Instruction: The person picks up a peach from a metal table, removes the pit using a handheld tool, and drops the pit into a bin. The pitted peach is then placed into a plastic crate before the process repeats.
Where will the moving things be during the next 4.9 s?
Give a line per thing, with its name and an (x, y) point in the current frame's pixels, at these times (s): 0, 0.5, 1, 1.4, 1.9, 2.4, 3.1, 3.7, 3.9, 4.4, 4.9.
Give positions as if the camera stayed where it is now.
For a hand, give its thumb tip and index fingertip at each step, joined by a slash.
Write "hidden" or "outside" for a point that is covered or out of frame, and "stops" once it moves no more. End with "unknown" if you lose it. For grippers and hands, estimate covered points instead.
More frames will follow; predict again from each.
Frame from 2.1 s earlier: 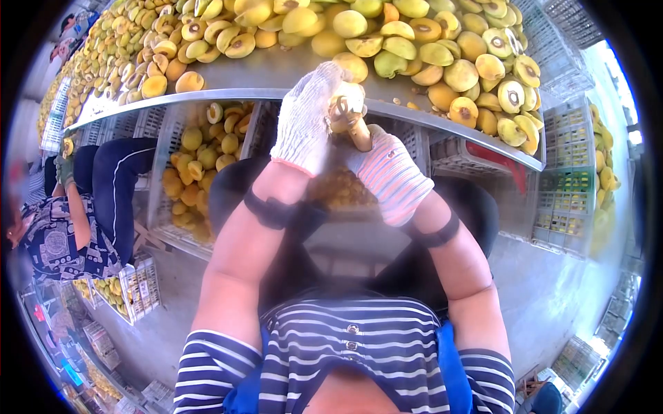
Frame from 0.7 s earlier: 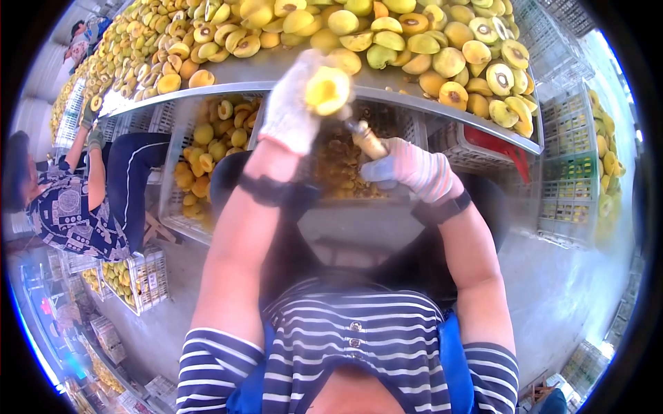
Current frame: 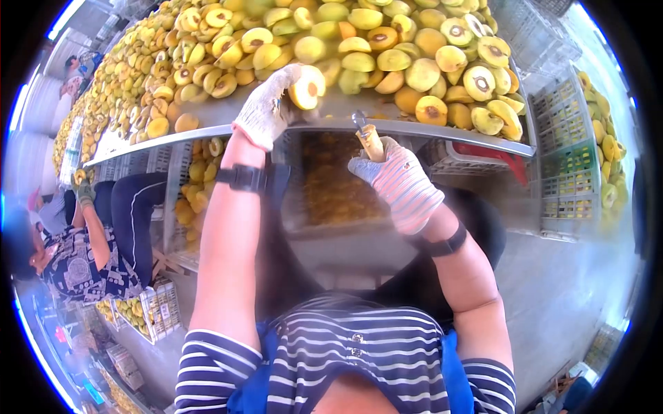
wooden-handled pitting tool: (369, 140) (332, 153) (336, 151) (333, 169) (362, 187) hidden hidden (351, 84) (351, 71) (314, 127) (342, 100)
yellow peach half: (307, 87) (303, 137) (320, 125) (333, 148) (212, 169) hidden hidden hidden hidden hidden hidden
yellow peach half: (310, 49) (310, 49) (310, 49) (310, 49) (310, 49) (323, 51) (339, 136) (297, 112) (286, 106) (287, 116) (318, 113)
left hand: (295, 66)/(311, 72) (289, 110)/(311, 110) (304, 106)/(321, 100) (331, 113)/(355, 121) (199, 139)/(218, 135) (324, 52)/(315, 34) (313, 91)/(349, 103) (303, 92)/(303, 84) (255, 82)/(285, 82) (259, 81)/(291, 89) (296, 94)/(310, 84)
right hand: (345, 160)/(363, 155) (327, 171)/(342, 161) (317, 173)/(316, 175) (323, 190)/(336, 196) (356, 219)/(359, 216) (417, 226)/(416, 224) (335, 166)/(351, 103) (315, 95)/(324, 95) (334, 85)/(347, 69) (310, 145)/(325, 130) (325, 119)/(336, 97)

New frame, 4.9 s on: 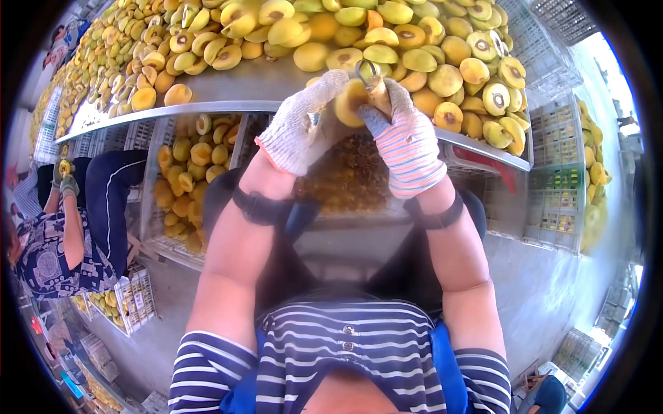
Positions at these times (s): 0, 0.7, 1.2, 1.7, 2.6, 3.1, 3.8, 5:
wooden-handled pitting tool: (378, 93) (345, 125) (342, 140) (380, 176) (365, 120) (350, 132) (344, 136) (394, 191)
yellow peach half: (352, 102) (336, 98) (346, 115) hidden hidden hidden hidden hidden
yellow peach half: hidden hidden hidden (327, 90) (339, 96) (340, 107) (340, 108) hidden
left hand: (335, 79)/(348, 70) (317, 62)/(330, 67) (343, 72)/(362, 89) (259, 84)/(234, 74) (305, 49)/(346, 63) (329, 61)/(345, 82) (329, 60)/(351, 82) (326, 71)/(325, 43)
right hand: (358, 110)/(371, 89) (347, 158)/(337, 129) (335, 165)/(333, 166) (399, 180)/(400, 175) (352, 135)/(371, 113) (350, 155)/(365, 135) (321, 154)/(324, 142) (411, 212)/(414, 204)

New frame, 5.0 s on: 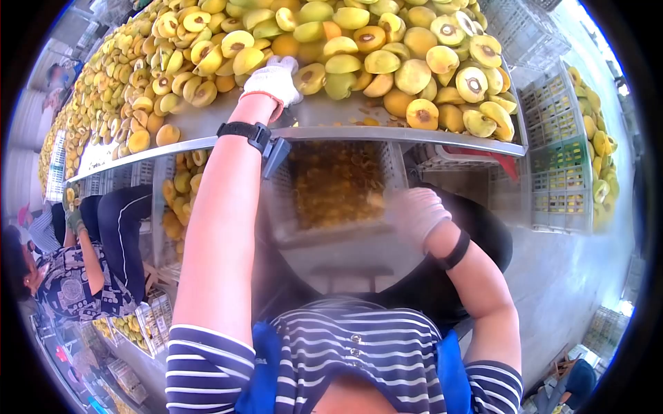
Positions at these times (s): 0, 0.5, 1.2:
wooden-handled pitting tool: (378, 200) (327, 143) (312, 153)
large yellow peach half: (249, 61) (294, 118) (284, 145)
left hand: (294, 91)/(289, 63) (270, 103)/(287, 89) (277, 126)/(285, 114)
right hand: (398, 219)/(401, 210) (322, 162)/(340, 147) (316, 171)/(324, 155)

